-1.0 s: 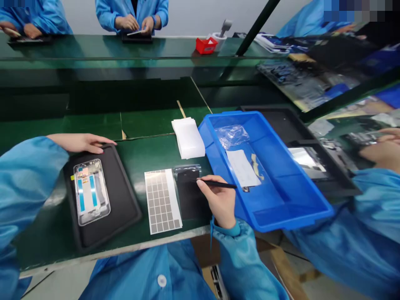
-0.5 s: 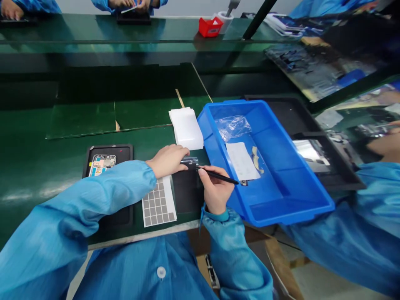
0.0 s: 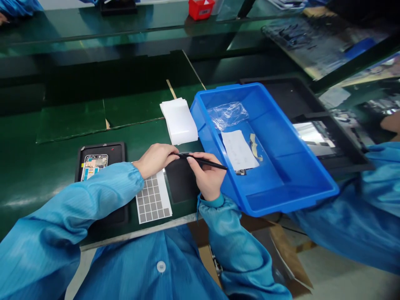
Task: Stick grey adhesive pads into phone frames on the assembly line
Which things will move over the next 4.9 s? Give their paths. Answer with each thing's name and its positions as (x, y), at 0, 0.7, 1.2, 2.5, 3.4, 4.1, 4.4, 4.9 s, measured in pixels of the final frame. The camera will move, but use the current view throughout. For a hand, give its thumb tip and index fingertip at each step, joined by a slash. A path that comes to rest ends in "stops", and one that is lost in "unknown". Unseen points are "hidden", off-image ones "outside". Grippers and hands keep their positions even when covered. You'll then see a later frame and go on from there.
black tweezers: (206, 162) (205, 161) (209, 163) (119, 161) stops
left hand: (178, 156)/(178, 156) (178, 156)/(178, 157) (97, 153)/(92, 139) (95, 172)/(101, 167) (96, 172)/(101, 166) (98, 174)/(102, 167) stops
right hand: (190, 158)/(193, 156) (188, 157)/(192, 156) (187, 159)/(194, 159) (105, 164)/(110, 163) stops

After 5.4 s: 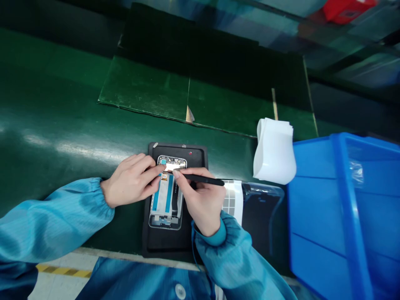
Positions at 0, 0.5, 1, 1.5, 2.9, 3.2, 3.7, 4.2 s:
black tweezers: (198, 178) (198, 178) (301, 225) (281, 223) (263, 209) (279, 220) (290, 241) (255, 223)
grey adhesive pad: hidden hidden hidden hidden hidden hidden (223, 217) (201, 209)
left hand: (158, 176)/(164, 167) (161, 181)/(164, 172) (147, 166)/(149, 154) (224, 208)/(228, 197) (216, 206)/(224, 193) (217, 205)/(223, 193) (218, 213)/(221, 219) (199, 206)/(200, 208)
right hand: (177, 172)/(179, 172) (176, 171)/(179, 171) (261, 202)/(270, 202) (256, 212)/(259, 211) (244, 201)/(243, 199) (254, 208)/(257, 206) (246, 225)/(260, 224) (219, 212)/(228, 210)

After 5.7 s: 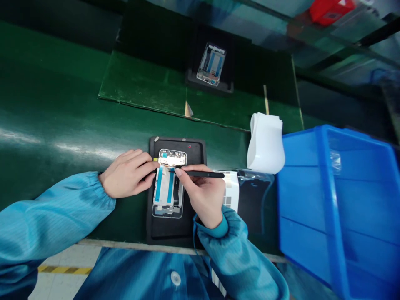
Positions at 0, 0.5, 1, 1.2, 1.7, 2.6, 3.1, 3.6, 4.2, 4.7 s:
black tweezers: (199, 173) (198, 173) (198, 173) (198, 174) (198, 174) (201, 171) (204, 170) (234, 178) (222, 174) outside
black tray with phone frame: (177, 191) (177, 191) (177, 191) (177, 191) (177, 191) (177, 191) (179, 192) (92, 184) outside hidden
black tray with phone frame: (211, 62) (211, 62) (211, 62) (211, 62) (211, 62) (211, 62) (211, 62) (211, 62) (220, 56) (159, 121)
left hand: (153, 173)/(158, 166) (154, 173)/(160, 165) (157, 179)/(164, 168) (157, 179)/(164, 168) (156, 179)/(164, 169) (158, 184)/(162, 173) (151, 173)/(148, 162) (70, 148)/(54, 156) (193, 69)/(181, 70) (160, 62)/(151, 70)
right hand: (177, 170)/(181, 169) (177, 170)/(181, 169) (177, 170)/(180, 169) (177, 170)/(181, 169) (179, 170)/(182, 168) (182, 167)/(185, 167) (185, 165)/(188, 165) (217, 175)/(213, 172) (211, 172)/(208, 170) (364, 230)/(352, 221)

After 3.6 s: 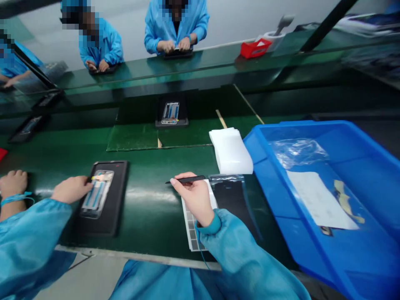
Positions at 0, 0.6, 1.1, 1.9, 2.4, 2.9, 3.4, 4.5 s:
black tweezers: (187, 180) (185, 181) (276, 201) (231, 208) (230, 209) (230, 208) (240, 212) (197, 203)
black tray with phone frame: (101, 197) (65, 182) hidden hidden hidden hidden hidden hidden
black tray with phone frame: (172, 111) (174, 112) (143, 156) (147, 198) stops
grey adhesive pad: hidden hidden hidden hidden hidden hidden (207, 208) (170, 202)
left hand: (93, 183)/(85, 188) (161, 122)/(155, 124) (135, 128)/(133, 131) (200, 211)/(202, 200) (200, 212)/(203, 200) (200, 213)/(202, 201) (200, 211)/(202, 200) (167, 202)/(172, 204)
right hand: (171, 179)/(175, 180) (174, 180)/(175, 180) (240, 189)/(243, 187) (215, 206)/(217, 204) (214, 207)/(215, 205) (215, 207)/(216, 205) (221, 208)/(224, 207) (179, 202)/(184, 199)

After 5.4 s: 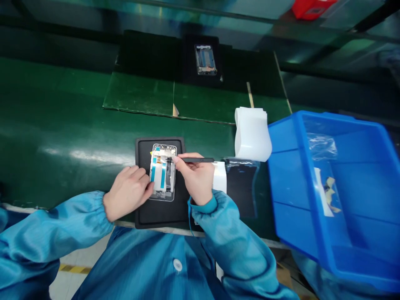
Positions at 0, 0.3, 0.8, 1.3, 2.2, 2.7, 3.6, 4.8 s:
left hand: (152, 182)/(144, 187) (156, 182)/(148, 185) (153, 166)/(155, 159) (153, 165)/(155, 159) (152, 166)/(155, 159) (154, 168)/(158, 160) (155, 171)/(163, 162) (142, 165)/(155, 160)

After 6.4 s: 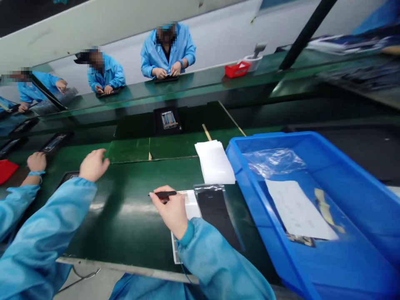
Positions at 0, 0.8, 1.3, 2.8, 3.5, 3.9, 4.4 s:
black tweezers: (163, 194) (177, 189) (218, 222) (220, 229) (180, 217) (174, 217) (156, 196)
black tray with phone frame: (168, 120) (151, 133) (132, 207) (136, 206) (136, 206) (136, 206) (143, 209)
grey adhesive pad: hidden hidden hidden (190, 228) (156, 218) (152, 216) (137, 200)
left hand: (108, 160)/(107, 152) (135, 129)/(135, 132) (153, 168)/(151, 169) (182, 235)/(192, 213) (154, 216)/(155, 218) (146, 214)/(151, 211) (130, 233)/(129, 228)
right hand: (153, 193)/(154, 194) (167, 185)/(167, 185) (200, 221)/(204, 219) (200, 227)/(202, 223) (166, 218)/(168, 215) (161, 217)/(163, 214) (144, 196)/(147, 196)

